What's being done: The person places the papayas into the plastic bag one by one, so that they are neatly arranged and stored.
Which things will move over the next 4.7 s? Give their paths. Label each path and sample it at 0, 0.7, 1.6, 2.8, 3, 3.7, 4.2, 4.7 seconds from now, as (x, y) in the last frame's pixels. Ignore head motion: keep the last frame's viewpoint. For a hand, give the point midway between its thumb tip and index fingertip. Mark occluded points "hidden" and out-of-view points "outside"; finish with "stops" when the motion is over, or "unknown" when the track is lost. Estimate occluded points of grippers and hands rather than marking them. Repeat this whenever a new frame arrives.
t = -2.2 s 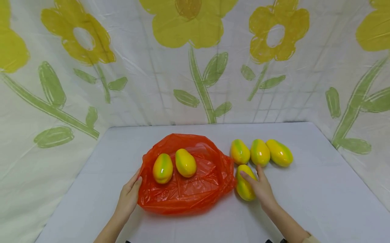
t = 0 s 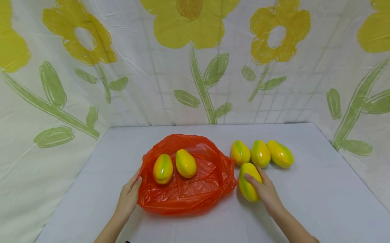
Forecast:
yellow-green papaya: (250, 182) (247, 175) (210, 163) (206, 159) (205, 159) (204, 159) (202, 159) (200, 158)
right hand: (249, 169) (246, 163) (207, 151) (202, 148) (202, 149) (200, 149) (196, 150) (194, 149)

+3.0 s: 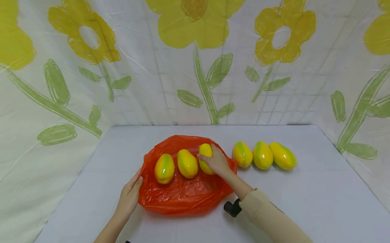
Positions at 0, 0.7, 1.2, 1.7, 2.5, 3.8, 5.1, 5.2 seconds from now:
right hand: (203, 149) (202, 149) (198, 150) (196, 150) (195, 150) (199, 151) (215, 151) (216, 152)

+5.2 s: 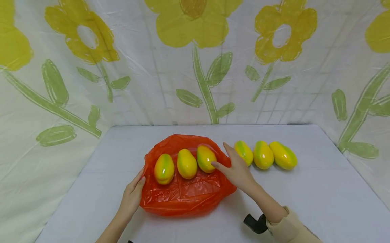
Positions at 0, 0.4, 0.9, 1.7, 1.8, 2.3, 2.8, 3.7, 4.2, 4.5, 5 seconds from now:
right hand: (216, 152) (223, 156) unknown

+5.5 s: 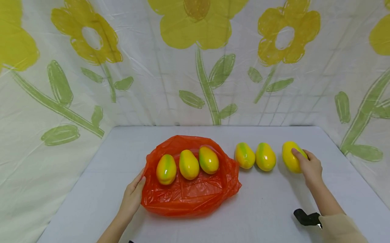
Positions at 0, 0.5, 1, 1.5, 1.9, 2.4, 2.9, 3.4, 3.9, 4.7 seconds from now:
yellow-green papaya: (294, 157) (289, 155) (281, 158) (272, 160) (261, 163) (242, 167) (220, 172) (205, 182) (187, 189) (175, 195)
right hand: (298, 149) (293, 148) (285, 150) (275, 151) (263, 155) (244, 159) (220, 163) (205, 170) (184, 177) (174, 183)

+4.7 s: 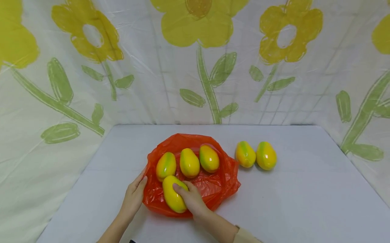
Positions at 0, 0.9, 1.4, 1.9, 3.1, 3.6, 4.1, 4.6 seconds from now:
yellow-green papaya: (175, 194) (168, 186) stops
right hand: (175, 182) (166, 178) (165, 179) (171, 179) (217, 159) (233, 156) (244, 153) (263, 149)

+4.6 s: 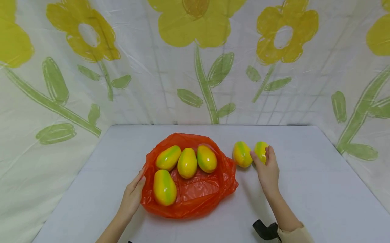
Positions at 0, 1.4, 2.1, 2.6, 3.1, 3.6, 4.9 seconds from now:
yellow-green papaya: (261, 153) (261, 153) (263, 156) (263, 156) (267, 156) (270, 153) (258, 150)
right hand: (260, 149) (274, 145) (267, 149) (263, 151) (269, 151) (272, 148) (260, 144)

